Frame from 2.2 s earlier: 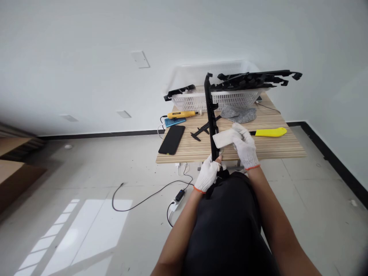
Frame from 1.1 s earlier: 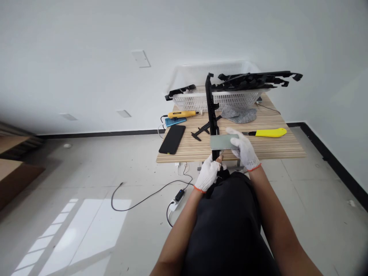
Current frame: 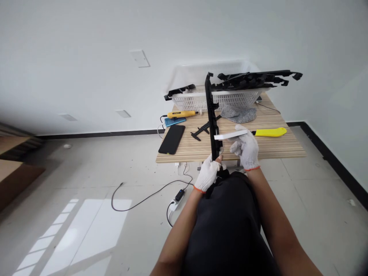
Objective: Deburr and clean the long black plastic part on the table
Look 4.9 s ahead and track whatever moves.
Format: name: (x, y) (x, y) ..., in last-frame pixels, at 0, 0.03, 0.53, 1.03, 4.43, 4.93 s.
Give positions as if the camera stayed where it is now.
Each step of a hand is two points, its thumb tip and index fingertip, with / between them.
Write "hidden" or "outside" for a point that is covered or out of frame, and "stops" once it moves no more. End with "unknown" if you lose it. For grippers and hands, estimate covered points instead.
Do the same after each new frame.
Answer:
long black plastic part: (213, 126) (213, 126) (212, 123) (212, 125) (216, 132) (201, 131)
white and green sanding block: (230, 135) (228, 134) (224, 133) (222, 132) (232, 130) (229, 130)
left hand: (223, 157)/(223, 156) (223, 157)/(223, 157) (222, 156)/(223, 157) (221, 156)/(221, 159) (211, 150)/(210, 160) (194, 155)/(197, 169)
right hand: (240, 132)/(235, 128) (240, 133)/(235, 128) (229, 138)/(228, 129) (229, 135)/(227, 131) (240, 124)/(239, 129) (231, 130)/(236, 127)

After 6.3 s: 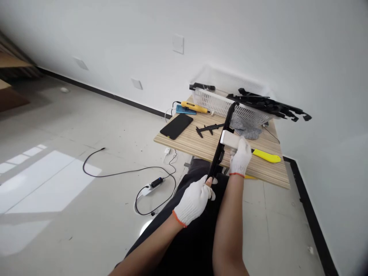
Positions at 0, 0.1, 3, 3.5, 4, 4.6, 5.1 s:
long black plastic part: (220, 152) (219, 153) (220, 143) (220, 146) (217, 150) (212, 153) (209, 151)
white and green sanding block: (232, 140) (230, 140) (236, 136) (237, 136) (233, 144) (229, 148) (226, 136)
right hand: (238, 139)/(236, 137) (238, 139)/(237, 137) (218, 143)/(225, 142) (217, 144)/(226, 142) (217, 146)/(226, 145) (223, 150)/(223, 146) (225, 134)/(226, 137)

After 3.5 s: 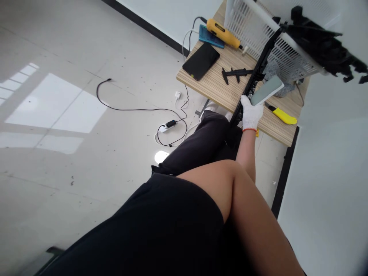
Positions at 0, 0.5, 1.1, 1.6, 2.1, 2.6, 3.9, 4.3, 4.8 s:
long black plastic part: (244, 99) (239, 103) (236, 105) (233, 101) (237, 104) (236, 104) (237, 114) (234, 117) (234, 116)
white and green sanding block: (267, 90) (258, 99) (255, 103) (256, 87) (256, 93) (259, 92) (260, 90) (258, 92) (260, 88)
right hand: (243, 95)/(250, 96) (242, 98)/(249, 99) (250, 103)/(249, 99) (257, 84)/(254, 89) (262, 90)/(257, 97) (263, 90)/(257, 98) (262, 93)/(267, 89) (270, 92)/(268, 86) unknown

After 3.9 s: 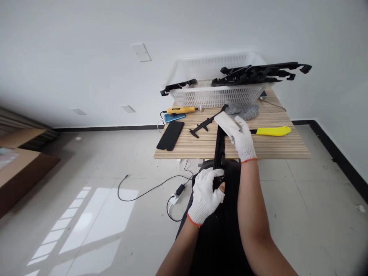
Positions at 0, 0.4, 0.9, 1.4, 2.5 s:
left hand: (221, 183)/(222, 174) (219, 185)/(218, 187) stops
right hand: (229, 127)/(233, 119) (236, 122)/(232, 117) unknown

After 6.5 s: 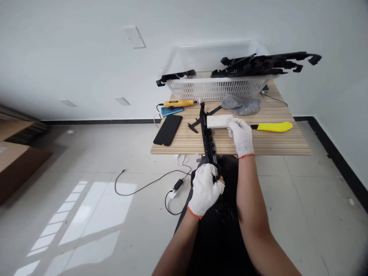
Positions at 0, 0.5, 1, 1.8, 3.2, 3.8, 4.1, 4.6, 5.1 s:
white and green sanding block: (220, 121) (218, 121) (211, 123) (222, 119) (224, 117) (225, 116) (221, 116) (218, 120) (218, 121)
right hand: (227, 123)/(226, 123) (225, 122)/(224, 125) (222, 125)/(222, 129) (229, 122)/(228, 125) (233, 122)/(233, 123) (234, 121)/(233, 121) (231, 121)/(229, 121) (230, 123)/(229, 125) (229, 123)/(229, 124)

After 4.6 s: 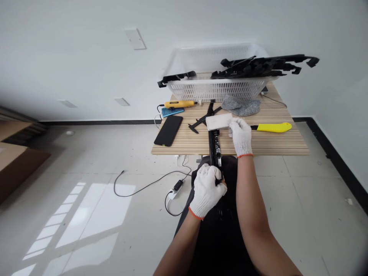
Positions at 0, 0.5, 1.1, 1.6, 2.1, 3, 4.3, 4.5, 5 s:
white and green sanding block: (219, 121) (219, 122) (219, 121) (212, 123) (215, 122) (221, 122) (226, 119) stops
right hand: (230, 124)/(229, 126) (230, 124)/(229, 125) (229, 124)/(229, 125) (223, 128)/(223, 129) (222, 130)/(222, 121) (230, 120)/(234, 114) (235, 118)/(241, 112) (235, 119)/(240, 112) (233, 120)/(236, 113)

